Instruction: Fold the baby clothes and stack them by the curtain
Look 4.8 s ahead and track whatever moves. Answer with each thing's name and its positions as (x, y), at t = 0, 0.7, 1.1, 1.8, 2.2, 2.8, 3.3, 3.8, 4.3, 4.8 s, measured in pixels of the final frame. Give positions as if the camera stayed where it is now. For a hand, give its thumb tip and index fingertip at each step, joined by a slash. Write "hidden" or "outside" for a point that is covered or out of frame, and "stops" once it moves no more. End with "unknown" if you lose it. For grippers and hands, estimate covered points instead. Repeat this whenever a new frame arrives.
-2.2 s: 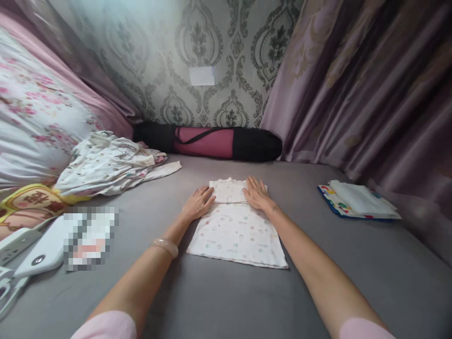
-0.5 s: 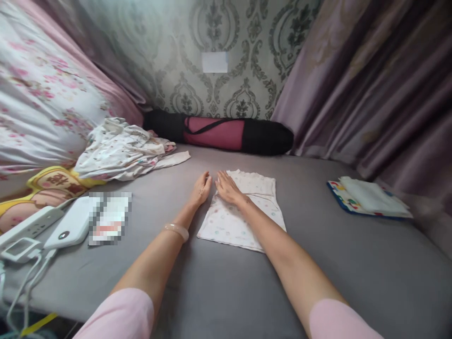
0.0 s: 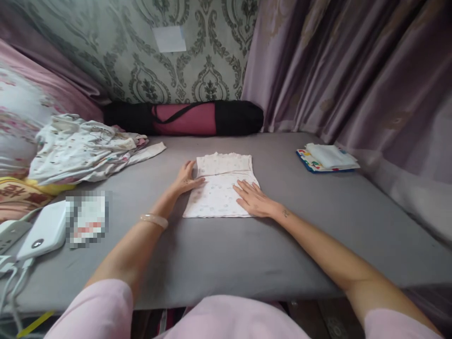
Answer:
white baby shirt with pale print: (222, 186) (222, 186) (226, 187) (226, 181) (228, 166) stops
left hand: (205, 179)/(197, 163) (191, 218)/(197, 214) (189, 212)/(195, 212) (187, 195)/(191, 194) (191, 159)/(193, 159) (198, 156)/(200, 155) (200, 156)/(199, 161) (206, 158)/(205, 156) (219, 166)/(211, 159) (215, 167)/(206, 159)
right hand: (238, 200)/(234, 187) (269, 217)/(259, 212) (272, 209)/(261, 210) (271, 196)/(265, 196) (264, 159)/(262, 157) (254, 155)/(253, 154) (253, 157)/(253, 160) (248, 154)/(246, 154) (222, 168)/(222, 160) (236, 164)/(238, 157)

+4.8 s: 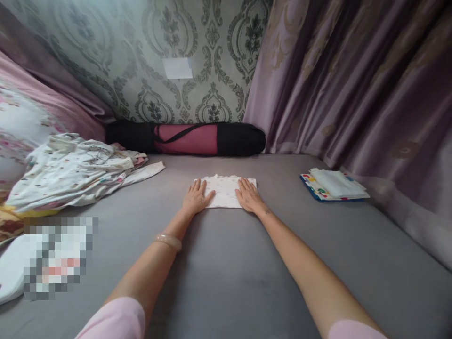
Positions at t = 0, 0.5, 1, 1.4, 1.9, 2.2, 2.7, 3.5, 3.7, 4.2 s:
left hand: (214, 192)/(205, 181) (210, 191)/(204, 182) (203, 196)/(202, 187) (203, 196)/(201, 187) (196, 192)/(198, 185) (194, 192)/(197, 185) (188, 190)/(192, 183) (199, 194)/(200, 186) (202, 197)/(203, 188) (202, 197)/(202, 188)
right hand: (237, 190)/(239, 181) (243, 188)/(246, 180) (241, 187)/(242, 178) (240, 189)/(242, 181) (225, 190)/(228, 181) (211, 190)/(213, 181) (199, 190)/(202, 181) (207, 193)/(209, 182) (226, 197)/(226, 186) (254, 194)/(255, 186)

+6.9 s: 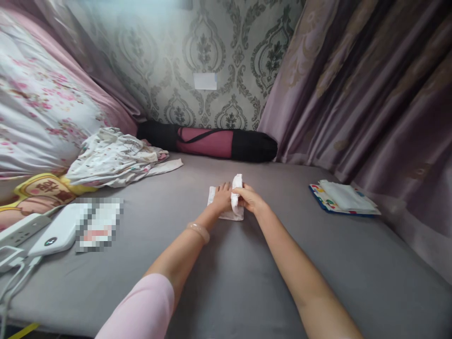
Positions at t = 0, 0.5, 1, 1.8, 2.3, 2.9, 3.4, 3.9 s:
white baby shirt with pale print: (231, 201) (224, 201) stops
left hand: (235, 200)/(234, 188) (206, 197)/(206, 199) (212, 200)/(207, 205) (211, 205)/(206, 196) (197, 196)/(199, 192) (192, 194)/(196, 191) (195, 195)/(200, 193) (213, 196)/(207, 202)
right hand: (233, 192)/(232, 185) (213, 198)/(215, 192) (228, 190)/(224, 189) (217, 188)/(223, 181) (207, 194)/(212, 185) (204, 196)/(208, 187) (214, 197)/(217, 184) (222, 194)/(227, 185)

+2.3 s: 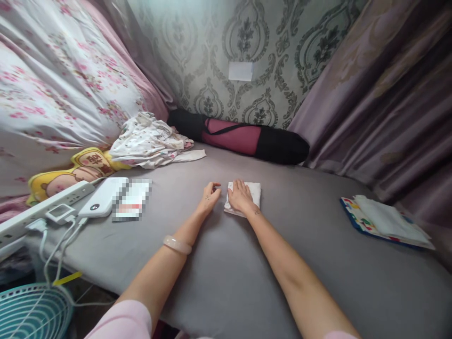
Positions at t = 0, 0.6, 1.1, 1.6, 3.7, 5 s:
white baby shirt with pale print: (243, 199) (243, 199) (243, 199) (243, 199) (236, 180) (247, 196)
left hand: (219, 190)/(221, 186) (215, 187)/(218, 185) (217, 189)/(221, 187) (234, 193)/(227, 197) (244, 173)/(241, 165) (269, 195)/(263, 186)
right hand: (228, 189)/(234, 181) (226, 192)/(231, 183) (236, 194)/(240, 181) (243, 192)/(248, 183) (285, 201)/(286, 192) (283, 201)/(284, 192)

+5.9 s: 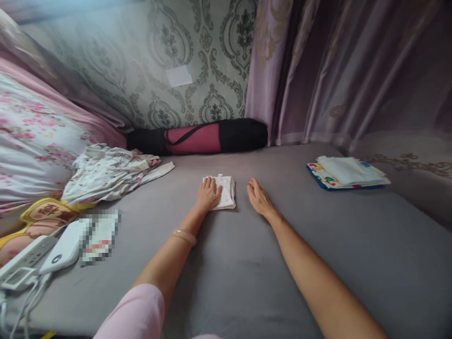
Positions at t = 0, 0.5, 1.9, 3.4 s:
white baby shirt with pale print: (220, 193) (220, 193) (217, 192) (356, 157)
left hand: (220, 187)/(215, 179) (233, 195)/(228, 184) (207, 191)/(204, 190) (207, 192)/(205, 194)
right hand: (249, 187)/(250, 178) (247, 188)/(247, 180) (221, 184)/(226, 189) (358, 151)/(361, 142)

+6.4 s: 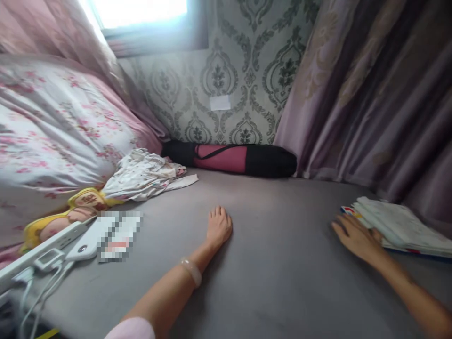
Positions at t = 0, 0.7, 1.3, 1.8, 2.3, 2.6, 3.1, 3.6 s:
white baby garment with small dark print: (142, 171) (142, 171) (142, 171) (140, 173) (143, 173) (145, 173) (175, 187) (200, 201)
left hand: (228, 215)/(225, 214) (229, 216)/(225, 213) (130, 186)/(133, 185) (113, 189)/(108, 189) unknown
right hand: (328, 223)/(328, 218) (273, 242)/(272, 230) (272, 244)/(272, 230) (272, 243)/(272, 230) (272, 243)/(271, 230) (272, 242)/(271, 229) (272, 242)/(271, 230) (244, 219)/(240, 216)

